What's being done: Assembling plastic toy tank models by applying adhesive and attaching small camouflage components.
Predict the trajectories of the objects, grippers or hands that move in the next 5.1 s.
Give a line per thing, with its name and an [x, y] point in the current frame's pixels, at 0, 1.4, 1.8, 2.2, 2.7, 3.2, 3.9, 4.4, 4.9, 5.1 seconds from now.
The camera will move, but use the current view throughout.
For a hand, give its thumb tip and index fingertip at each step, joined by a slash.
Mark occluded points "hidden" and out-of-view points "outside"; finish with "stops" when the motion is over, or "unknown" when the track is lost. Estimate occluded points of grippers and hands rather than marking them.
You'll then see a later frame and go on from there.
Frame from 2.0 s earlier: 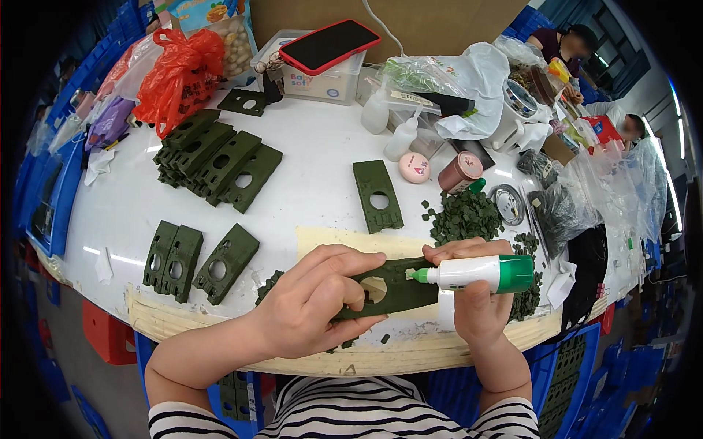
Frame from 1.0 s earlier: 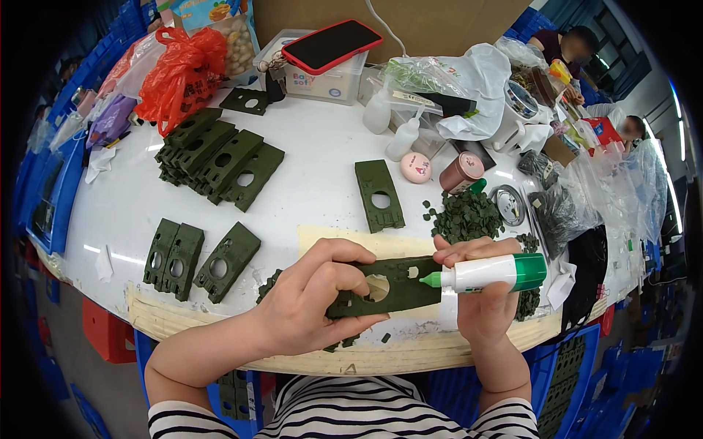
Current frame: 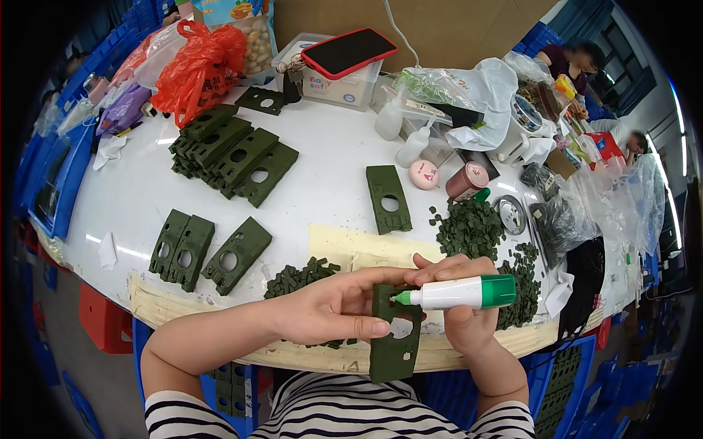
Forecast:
white and green glue bottle: [459, 293] [456, 298] [468, 291] [479, 284] [479, 281] [479, 281] [478, 284] [485, 273] [508, 268] [512, 275]
green toy tank hull: [395, 333] [395, 333] [395, 333] [394, 330] [392, 329] [392, 329] [392, 328] [393, 327] [174, 196] [117, 208]
left hand: [388, 327]/[416, 274] [389, 325]/[413, 273] [389, 325]/[413, 273] [389, 322]/[416, 271] [387, 324]/[418, 270] [386, 325]/[417, 269] [386, 318]/[416, 268] [387, 324]/[413, 267] [123, 198]/[150, 145] [94, 220]/[92, 198]

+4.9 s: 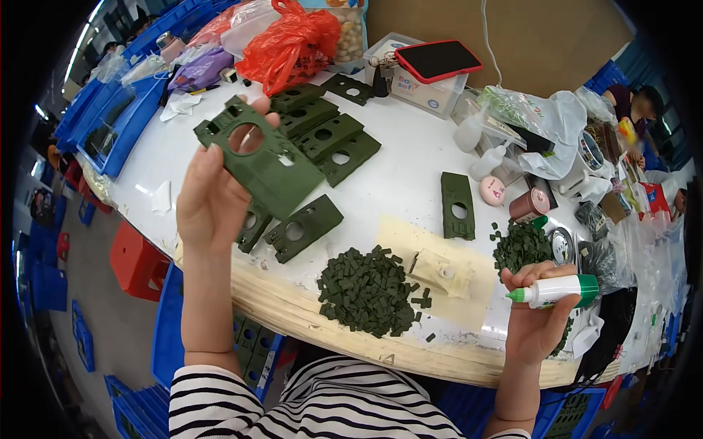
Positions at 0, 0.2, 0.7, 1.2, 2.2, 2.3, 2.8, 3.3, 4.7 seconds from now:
white and green glue bottle: [557, 291] [560, 297] [555, 295] [553, 300] [570, 284] [572, 274] [547, 290] [536, 288] [537, 286]
green toy tank hull: [259, 156] [184, 158] [208, 191] [216, 186] stops
green toy tank hull: [330, 137] [330, 137] [330, 137] [330, 137] [476, 236] [478, 260] [461, 283] stops
green toy tank hull: [303, 228] [303, 228] [303, 228] [309, 225] [286, 216] stops
left hand: [208, 143]/[242, 102] [158, 164]/[158, 143] [197, 197]/[179, 184] [309, 243]/[300, 213] [445, 260]/[478, 200] [445, 283]/[483, 232] [430, 304]/[470, 257] stops
right hand: [580, 299]/[544, 279] [585, 305]/[549, 284] [579, 303]/[544, 279] [575, 309]/[542, 285] [582, 299]/[558, 261] [584, 286]/[558, 254] [548, 304]/[536, 269] [522, 298]/[526, 264] [530, 293]/[528, 265]

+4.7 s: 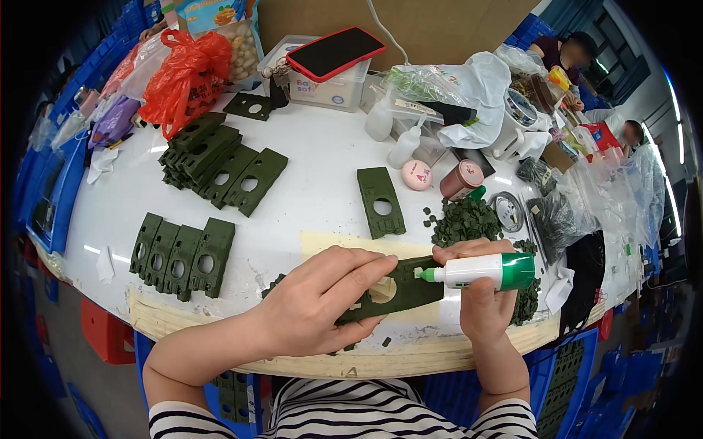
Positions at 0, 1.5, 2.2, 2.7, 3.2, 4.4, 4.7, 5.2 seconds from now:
white and green glue bottle: [480, 272] [502, 268] [454, 297] [454, 297] [454, 298] [476, 282] stops
green toy tank hull: [393, 288] [385, 294] [397, 336] [396, 336] [395, 336] [393, 329] stops
left hand: [371, 315]/[392, 262] [370, 291]/[383, 235] [389, 333]/[411, 284] [390, 333]/[412, 284] [387, 333]/[412, 285] [385, 321]/[409, 271] stops
right hand: [472, 283]/[466, 250] [530, 274]/[483, 255] [463, 315]/[443, 273] unknown

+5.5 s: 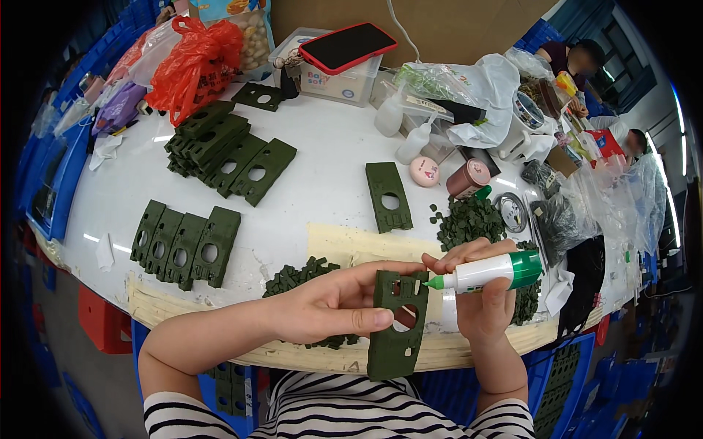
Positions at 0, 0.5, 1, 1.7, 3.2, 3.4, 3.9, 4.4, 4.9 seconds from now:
white and green glue bottle: [488, 272] [486, 275] [486, 274] [451, 314] [433, 321] stops
green toy tank hull: [398, 324] [397, 323] [396, 323] [370, 285] [374, 295] [371, 294] [367, 295] [373, 298] [374, 301]
left hand: [391, 315]/[414, 269] [390, 311]/[414, 267] [389, 312]/[415, 268] [351, 248]/[384, 219] [356, 273]/[397, 229] [352, 274]/[394, 231] [346, 270]/[389, 228] [358, 274]/[392, 235] [359, 279]/[394, 237]
right hand: [502, 285]/[473, 258] [498, 289]/[469, 260] [503, 285]/[471, 259] [450, 314]/[450, 291] [354, 44]/[341, 36] [354, 44]/[339, 34] [377, 122]/[351, 83] [514, 238]/[523, 228] [506, 233]/[511, 228]

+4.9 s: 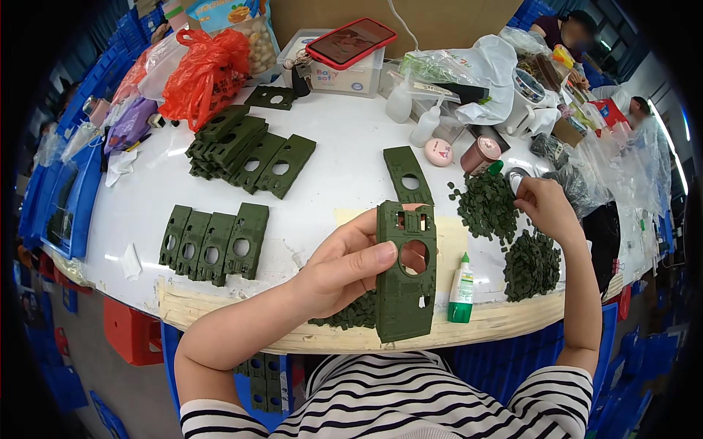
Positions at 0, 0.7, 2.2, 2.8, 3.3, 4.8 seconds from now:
green toy tank hull: [406, 271] [406, 271] [405, 267] [403, 266] [400, 262] [403, 248]
small green plastic hatch piece: hidden [500, 191] [457, 232] [446, 230] [446, 228] [456, 224]
left hand: [392, 246]/[418, 212] [390, 243]/[419, 214] [394, 252]/[425, 215] [390, 248]/[427, 216] [386, 240]/[421, 211] [414, 280]/[410, 217]
right hand: [521, 205]/[525, 200] [504, 197]/[505, 190] [461, 235]/[456, 215] [455, 232]/[452, 214] [450, 237]/[449, 215] [460, 227]/[452, 212]

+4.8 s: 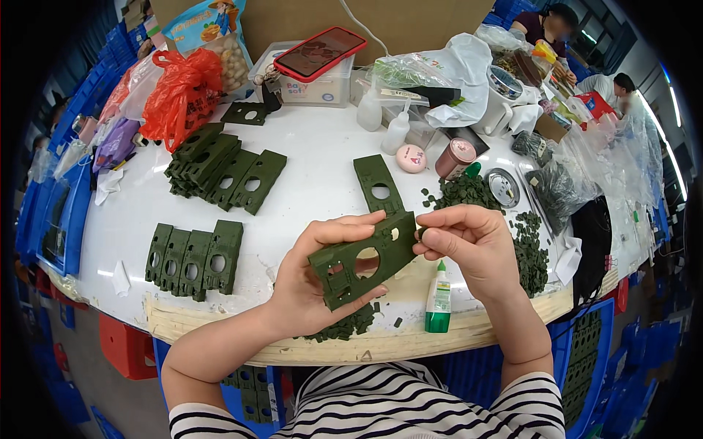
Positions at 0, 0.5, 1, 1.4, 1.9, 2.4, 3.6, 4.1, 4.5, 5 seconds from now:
green toy tank hull: [366, 261] [371, 269] [372, 272] [372, 272] [369, 268] [370, 251] [376, 261] [347, 220] [333, 208] [334, 208]
small green plastic hatch piece: [423, 234] [409, 241] [406, 244] [404, 243] [401, 238] [403, 237] hidden [376, 204] [365, 193] [367, 194]
left hand: [380, 293]/[369, 230] [386, 299]/[381, 245] [387, 299]/[383, 248] [387, 301]/[383, 254] [381, 302]/[375, 242] [375, 289]/[370, 221] [373, 301]/[378, 235] [348, 252]/[338, 181] [330, 229]/[332, 167] [329, 229]/[335, 165]
right hand: [428, 236]/[419, 221] [416, 251]/[413, 239] [414, 254]/[410, 246] [409, 255]/[412, 246] [425, 243]/[434, 244] [426, 238]/[433, 213] [415, 251]/[423, 223] [424, 237]/[436, 228] [380, 322]/[383, 313] [370, 333]/[368, 324]

